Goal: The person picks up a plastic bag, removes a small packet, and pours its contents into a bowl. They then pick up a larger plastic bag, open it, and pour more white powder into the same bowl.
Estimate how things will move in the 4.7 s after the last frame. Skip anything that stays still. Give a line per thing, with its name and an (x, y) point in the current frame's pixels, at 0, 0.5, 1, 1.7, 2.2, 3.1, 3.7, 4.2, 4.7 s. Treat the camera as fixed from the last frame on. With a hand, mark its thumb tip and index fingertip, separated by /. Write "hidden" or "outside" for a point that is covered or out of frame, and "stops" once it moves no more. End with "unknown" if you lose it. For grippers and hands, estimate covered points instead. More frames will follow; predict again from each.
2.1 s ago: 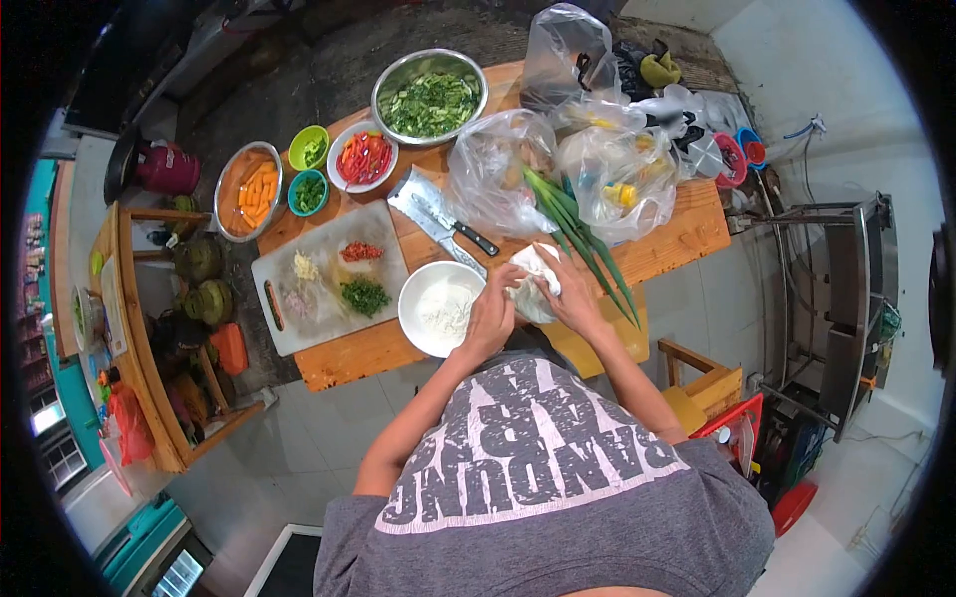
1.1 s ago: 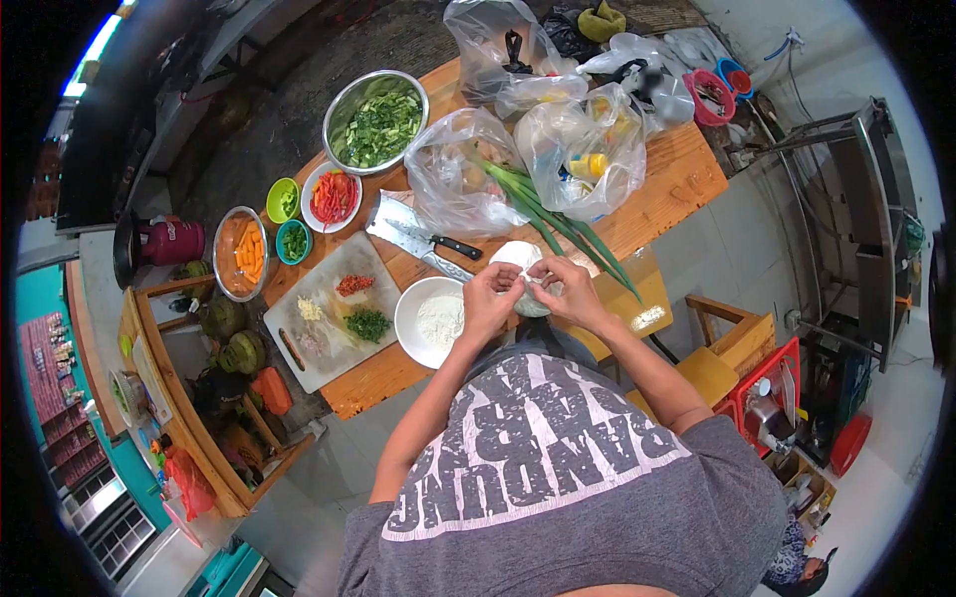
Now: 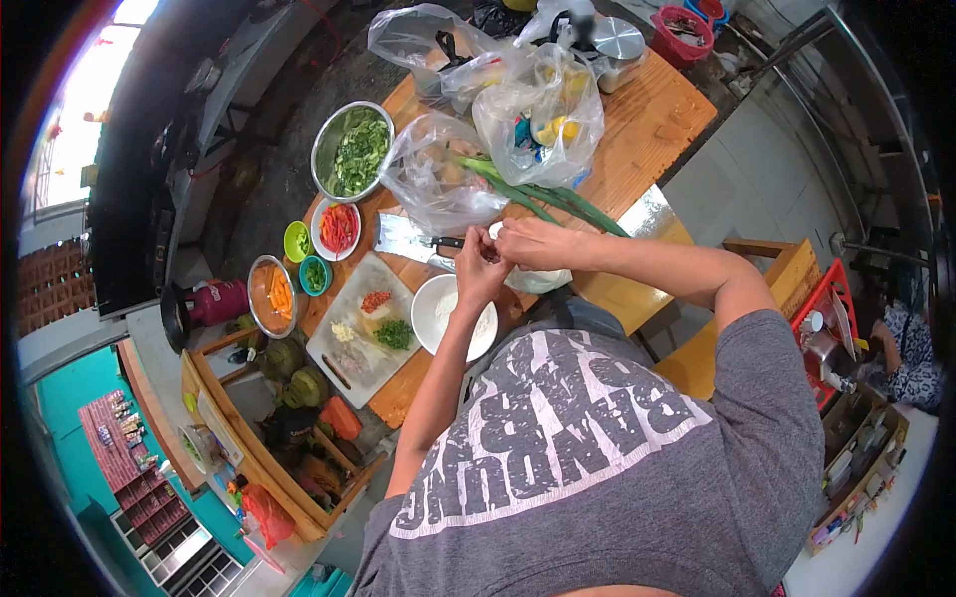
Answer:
clear plastic bag of white flour: (532, 269) (522, 264) (533, 270) (526, 259) (525, 261) (519, 261) stops
left hand: (507, 249)/(488, 245) (505, 256)/(490, 248) (495, 258)/(486, 247) (499, 261)/(502, 256) (496, 276)/(495, 267) (505, 262)/(503, 256) (501, 252)/(506, 254) (506, 264)/(503, 254) (511, 271)/(503, 263)
right hand: (520, 257)/(512, 248) (510, 264)/(507, 248) (510, 263)/(506, 254) (510, 274)/(514, 257) (514, 280)/(517, 268) (512, 272)/(510, 251) (506, 267)/(509, 242) (512, 268)/(518, 242) (514, 271)/(522, 252)

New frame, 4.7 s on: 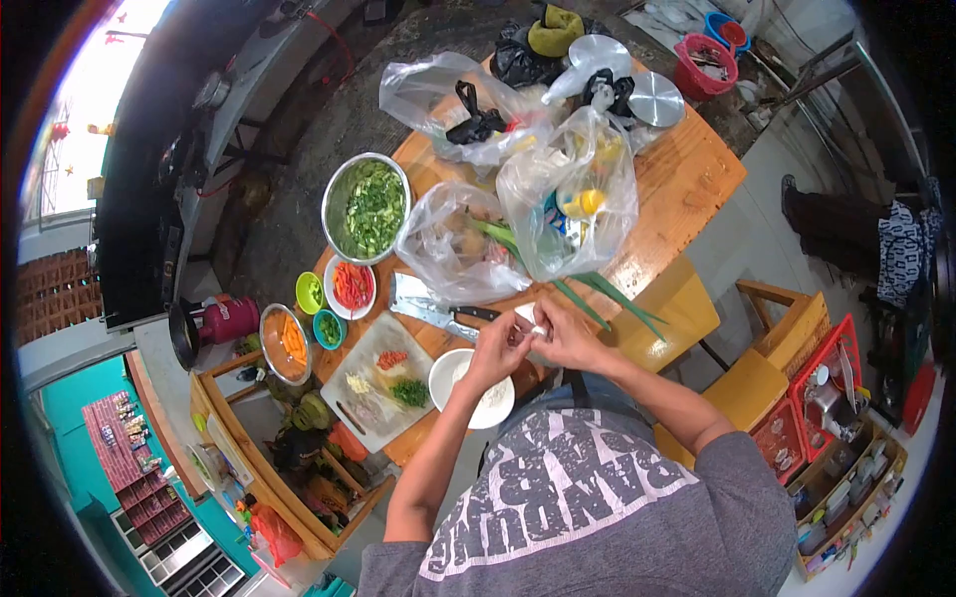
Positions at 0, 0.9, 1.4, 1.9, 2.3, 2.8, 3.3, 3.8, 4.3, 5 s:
clear plastic bag of white flour: (538, 331) (541, 335) (542, 332) (541, 335) (535, 340) (535, 346) (528, 342) (520, 350) (513, 341) (510, 339)
left hand: (532, 337)/(525, 329) (540, 337)/(530, 329) (537, 310)/(532, 307) (529, 307)/(526, 298) (537, 308)/(527, 304) (524, 324)/(512, 321) (497, 320)/(492, 311) (484, 355)/(499, 339) (488, 364)/(496, 348) (467, 356)/(470, 346)
right hand: (536, 339)/(543, 321) (546, 334)/(551, 315) (541, 315)/(549, 299) (545, 312)/(536, 294) (544, 301)/(531, 283) (537, 323)/(550, 314) (562, 332)/(575, 331) (559, 370)/(576, 365) (547, 358)/(567, 355) (553, 364)/(559, 334)

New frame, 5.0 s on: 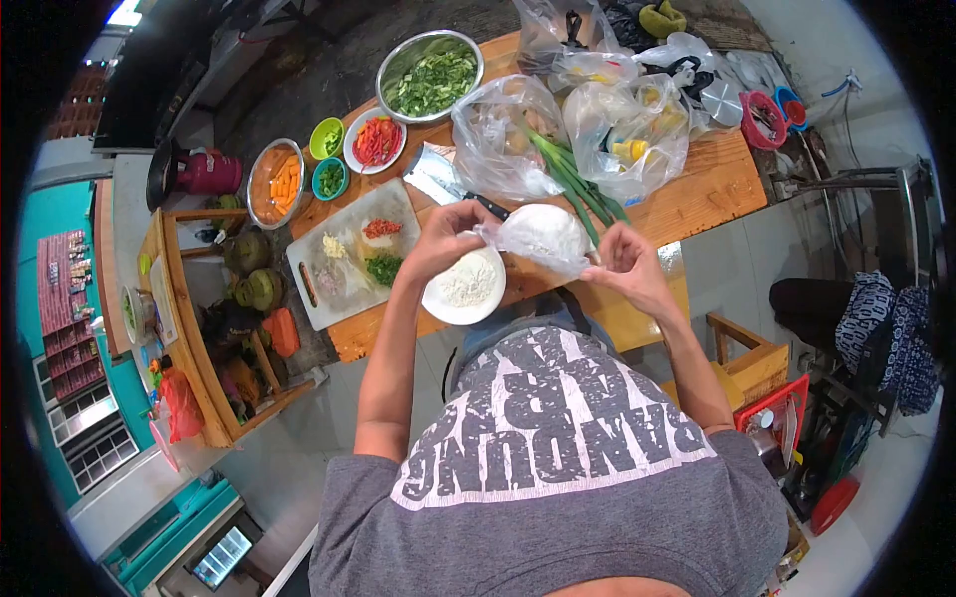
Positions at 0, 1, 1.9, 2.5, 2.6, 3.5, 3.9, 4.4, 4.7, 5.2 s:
clear plastic bag of white flour: (544, 239) (602, 281) (580, 302) (590, 296) stops
left hand: (489, 241)/(495, 232) (571, 325)/(591, 258) (567, 316)/(586, 297) (578, 311)/(593, 286) (576, 308)/(593, 283) unknown
right hand: (581, 282)/(595, 255) (644, 271)/(634, 248) (554, 232)/(549, 216) (560, 226)/(555, 217) (559, 222)/(555, 215) (563, 228)/(557, 224) (567, 227)/(561, 223) (568, 228)/(562, 224) (570, 233)/(565, 227) (566, 220)/(569, 220)

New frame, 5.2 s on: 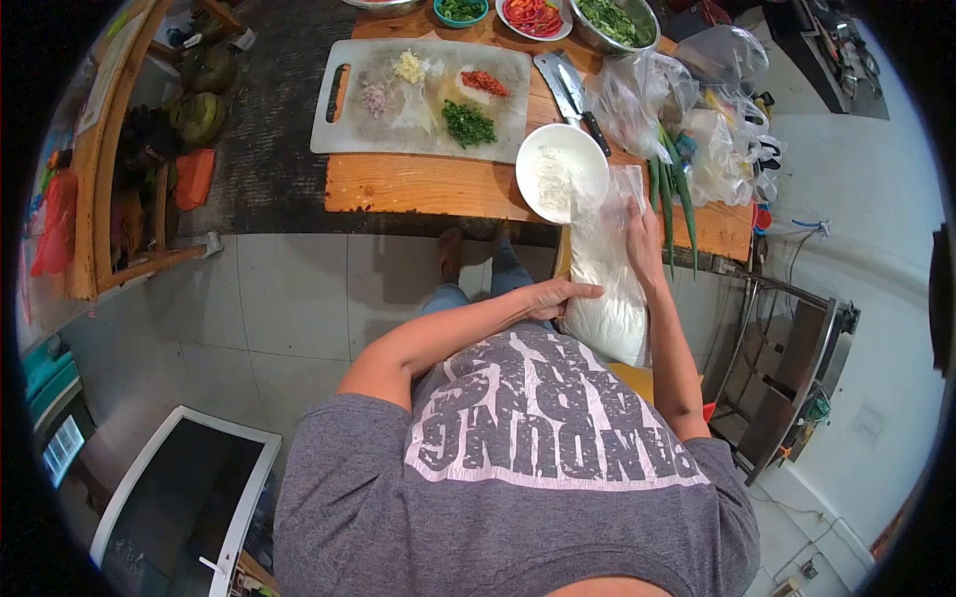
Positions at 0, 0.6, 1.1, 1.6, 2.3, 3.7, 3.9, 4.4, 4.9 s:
right hand: (632, 196)/(623, 196) (601, 213)/(598, 210) (598, 207)/(591, 205) (603, 204)/(591, 204) (603, 206)/(596, 209) (607, 208)/(598, 210) (607, 211)/(599, 210) (632, 232)/(632, 217) (603, 214)/(599, 210)

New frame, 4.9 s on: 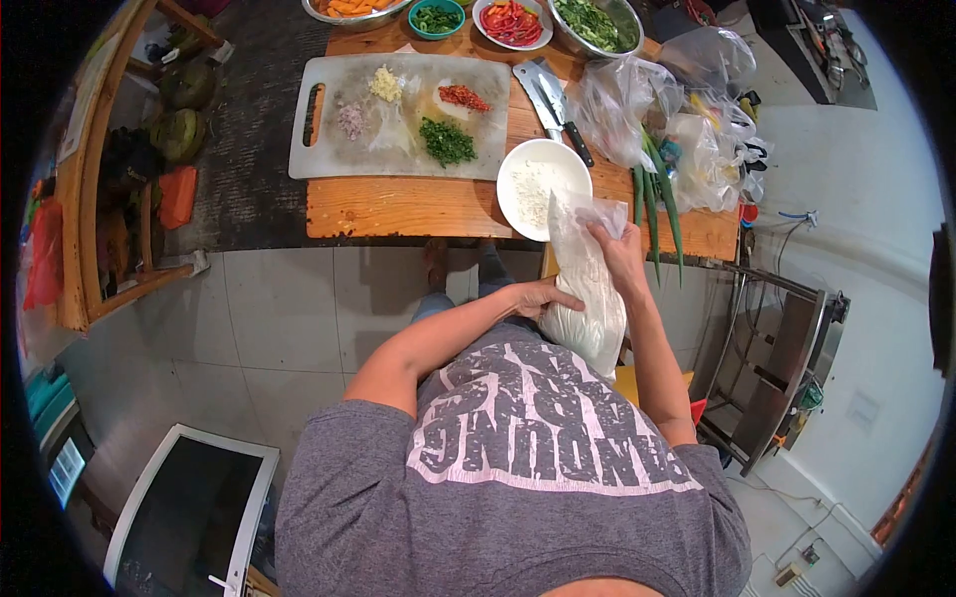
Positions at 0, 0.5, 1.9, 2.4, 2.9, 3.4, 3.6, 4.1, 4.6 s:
clear plastic bag of white flour: (584, 287) (579, 301) (594, 290) (660, 247) (654, 229) (671, 231) (675, 229) (676, 237) (644, 229)
left hand: (584, 309)/(593, 284) (577, 319)/(587, 304) (582, 320)/(595, 289) (626, 261)/(656, 199) (639, 204)/(671, 170) (671, 199)/(682, 192) (682, 191)/(684, 189) (659, 219)/(670, 221) (624, 263)/(651, 183)
right hand: (588, 224)/(584, 220) (583, 242)/(578, 240) (622, 266)/(622, 254) (704, 265)/(704, 246) (674, 227)/(678, 209) (683, 242)/(687, 241) (684, 247)/(689, 244) (666, 247)/(693, 220) (638, 216)/(641, 212)

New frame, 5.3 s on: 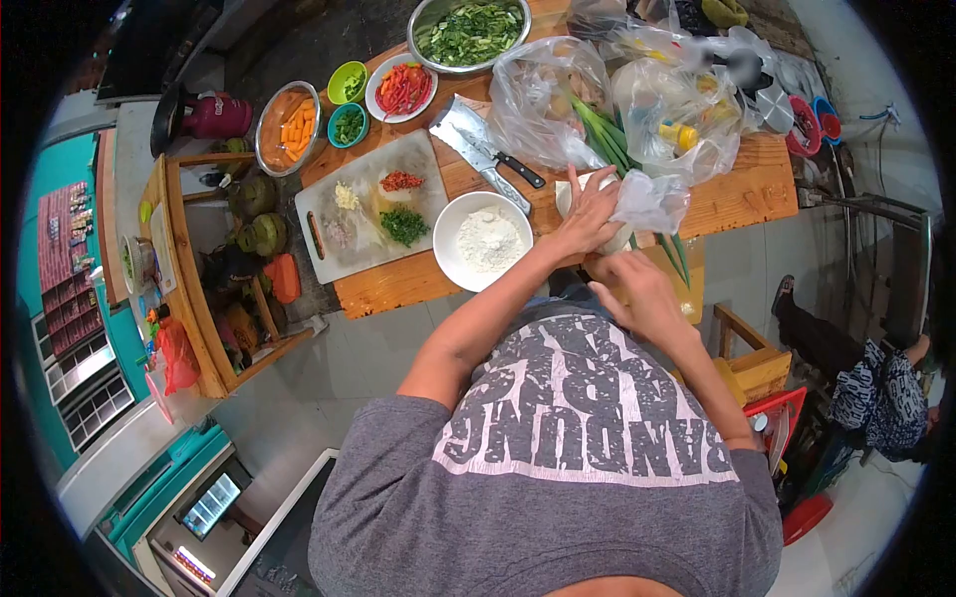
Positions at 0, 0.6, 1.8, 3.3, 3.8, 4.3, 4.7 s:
left hand: (625, 224)/(631, 193) (597, 236)/(608, 225) (598, 237)/(609, 221) (593, 207)/(587, 189) (591, 210)/(587, 190) (586, 207)/(582, 184) (589, 213)/(584, 199)
right hand: (604, 298)/(604, 256) (621, 250)/(609, 260) (572, 182)/(578, 165) (603, 223)/(602, 210) (607, 232)/(603, 219) (596, 220)/(603, 210) (596, 214)/(607, 210)

